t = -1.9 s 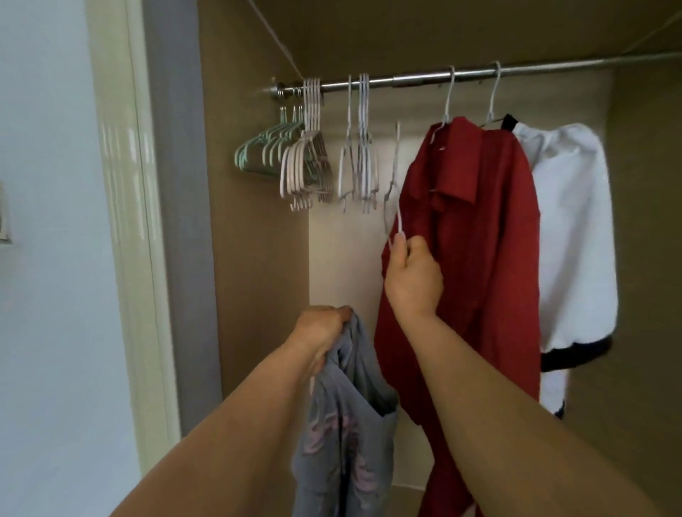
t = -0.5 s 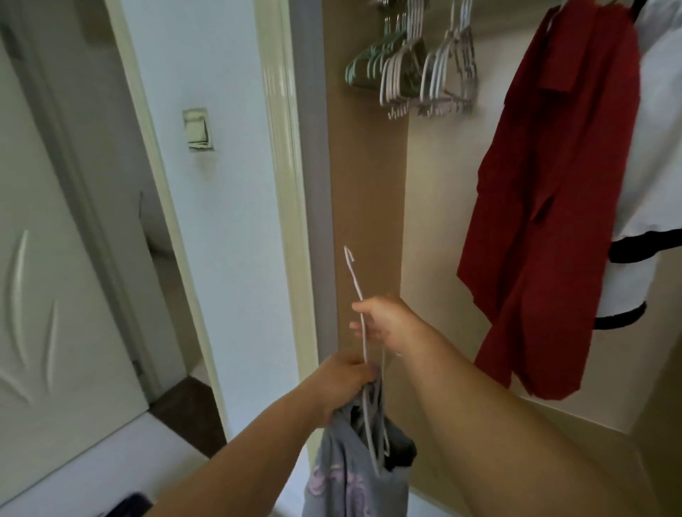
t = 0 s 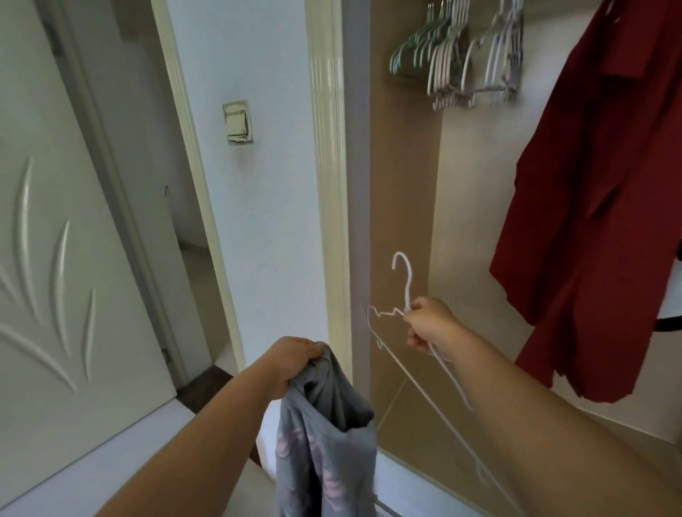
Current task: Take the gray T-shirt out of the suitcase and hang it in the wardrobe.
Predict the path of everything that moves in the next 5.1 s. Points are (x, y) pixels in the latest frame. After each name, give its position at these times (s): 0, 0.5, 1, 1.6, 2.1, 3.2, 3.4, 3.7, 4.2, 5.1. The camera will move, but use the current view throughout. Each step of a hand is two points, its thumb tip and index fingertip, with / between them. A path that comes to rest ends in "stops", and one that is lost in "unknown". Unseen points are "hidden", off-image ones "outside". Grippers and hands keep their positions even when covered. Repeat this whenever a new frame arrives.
gray T-shirt with pink lettering: (325, 458) (267, 449) (327, 451) (326, 421) (363, 430) (322, 393) (322, 388) (336, 380) (352, 390) (387, 393)
white clothes hanger: (421, 352) (443, 361) (381, 348) (427, 336) (381, 332) (324, 274) (303, 273) (302, 272) (302, 281) (397, 272)
left hand: (325, 347)/(327, 359) (289, 335)/(294, 345) (348, 316)/(355, 330) (349, 302)/(342, 299) (391, 303)/(390, 305) (317, 241)/(328, 247) (297, 246)/(305, 249) (298, 253)/(310, 256) (298, 265)/(301, 275) (268, 288)/(274, 287)
right hand: (407, 314)/(400, 316) (426, 328)/(432, 340) (353, 323)/(361, 329) (404, 292)/(413, 316) (377, 269)/(387, 296) (375, 370)/(372, 368) (408, 348)/(401, 342) (436, 326)/(435, 323) (453, 264)/(450, 269) (444, 272)/(453, 284)

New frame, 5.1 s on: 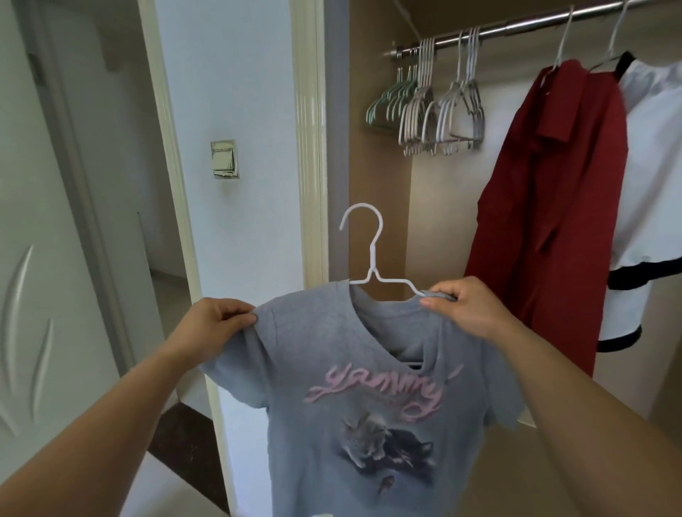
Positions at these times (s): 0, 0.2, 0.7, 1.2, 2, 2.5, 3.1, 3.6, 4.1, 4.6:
gray T-shirt with pink lettering: (368, 416) (366, 412) (359, 422) (362, 412) (572, 459) outside outside outside outside outside
white clothes hanger: (375, 301) (388, 290) (366, 297) (349, 286) (501, 290) outside outside outside outside outside
left hand: (255, 316)/(261, 316) (231, 311)/(237, 300) (329, 289)/(333, 296) (314, 282)/(320, 291) (455, 303)/(464, 309) outside outside outside outside outside
right hand: (417, 300)/(426, 311) (431, 297)/(434, 306) (408, 304)/(414, 316) (454, 299)/(460, 312) outside outside outside outside outside outside

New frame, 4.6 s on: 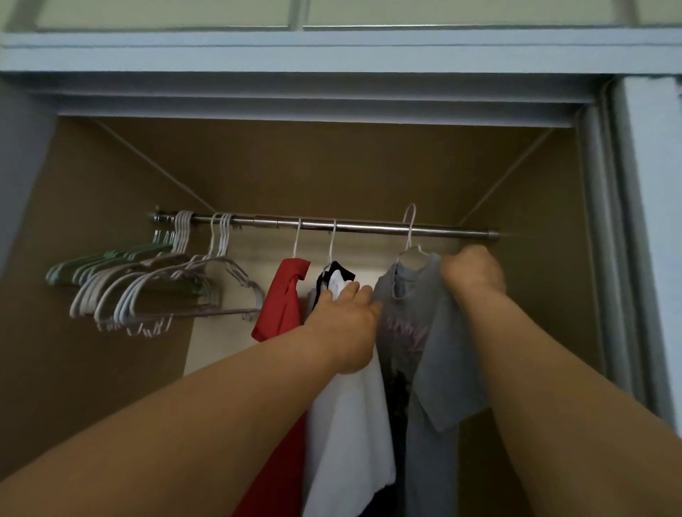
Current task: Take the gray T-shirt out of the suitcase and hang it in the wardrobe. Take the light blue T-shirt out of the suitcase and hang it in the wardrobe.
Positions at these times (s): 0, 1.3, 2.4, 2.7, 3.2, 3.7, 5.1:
gray T-shirt with pink lettering: (424, 373) outside stops
left hand: (361, 331)/(378, 296) outside unknown
right hand: (439, 256)/(454, 263) outside unknown

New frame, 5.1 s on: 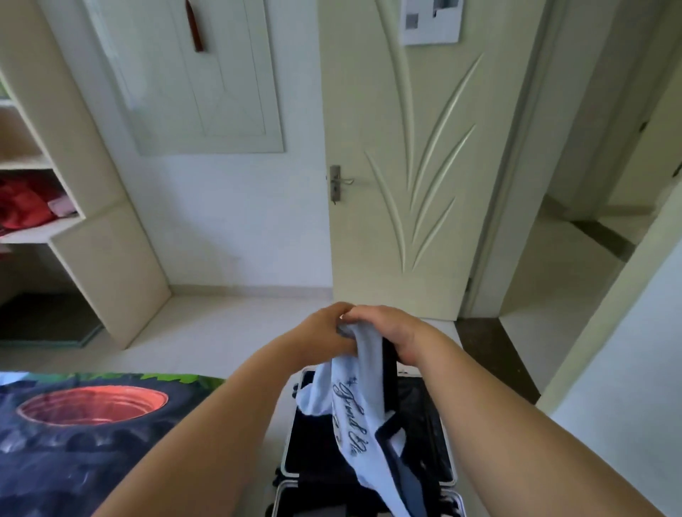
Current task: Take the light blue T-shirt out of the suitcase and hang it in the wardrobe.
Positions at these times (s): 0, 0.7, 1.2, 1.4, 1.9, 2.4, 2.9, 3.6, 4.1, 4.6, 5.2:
light blue T-shirt with black trim: (357, 416) (401, 395) (490, 434) (515, 469) outside hidden hidden hidden hidden hidden hidden
left hand: (360, 343)/(364, 319) (436, 277)/(422, 261) (506, 292)/(491, 309) (628, 381)/(598, 359) outside unknown
right hand: (342, 319)/(338, 334) (422, 301)/(413, 294) (519, 347)/(519, 347) (577, 366)/(569, 364) outside unknown

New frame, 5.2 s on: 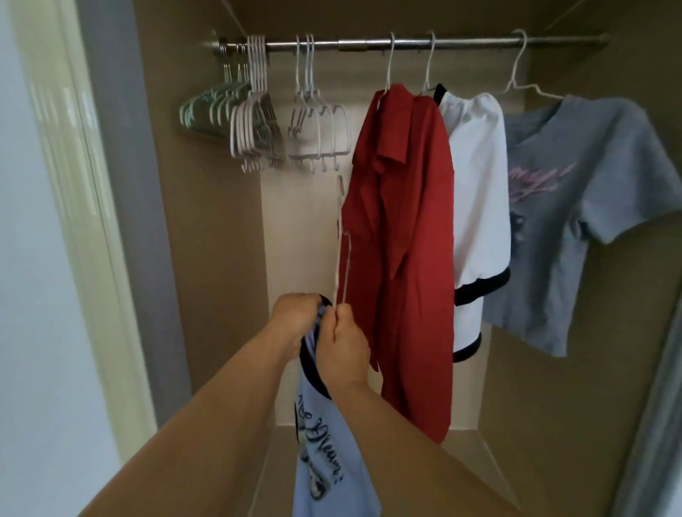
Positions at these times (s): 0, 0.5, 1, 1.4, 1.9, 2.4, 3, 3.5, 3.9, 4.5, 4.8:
light blue T-shirt with black trim: (328, 448) outside outside outside outside outside outside outside outside outside outside
pale pink clothes hanger: (343, 256) (365, 339) (339, 463) (311, 507) outside outside outside (233, 487) (171, 479) outside outside
left hand: (321, 303)/(325, 312) (368, 382)/(363, 393) outside outside outside outside outside (213, 467)/(200, 470) (140, 454)/(143, 453) outside outside
right hand: (329, 304)/(327, 321) (356, 408)/(347, 418) (314, 427)/(319, 414) (289, 429)/(294, 478) outside outside (235, 482)/(251, 508) (324, 471)/outside outside/(273, 501) outside (326, 492)/(320, 492)

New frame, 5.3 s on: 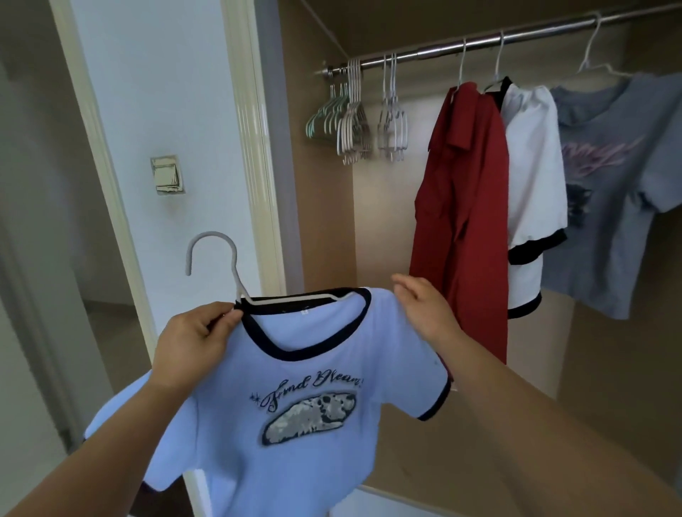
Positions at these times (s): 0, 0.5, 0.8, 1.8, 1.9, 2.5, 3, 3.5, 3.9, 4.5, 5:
light blue T-shirt with black trim: (298, 405) (314, 421) (329, 410) (338, 408) (333, 405) (335, 379) (365, 386) (457, 364) (513, 331) (444, 224) (441, 163)
pale pink clothes hanger: (245, 311) (289, 316) (334, 298) (340, 297) (336, 293) (325, 276) (341, 274) (410, 242) (454, 218) (437, 121) (425, 83)
left hand: (235, 310)/(241, 309) (278, 312)/(286, 318) (230, 328)/(241, 330) (301, 306)/(302, 316) (292, 298)/(294, 311) (293, 274)/(296, 276) (315, 264)/(312, 274) (419, 231)/(401, 230) (467, 214)/(456, 205) (438, 138)/(440, 129) (409, 129)/(409, 105)
right hand: (398, 286)/(389, 278) (326, 309)/(339, 323) (370, 289)/(383, 306) (373, 294)/(396, 317) (387, 289)/(425, 310) (403, 289)/(413, 302) (438, 293)/(454, 307) (494, 258)/(498, 273) (512, 242)/(505, 258) (469, 137)/(465, 144) (446, 82)/(444, 93)

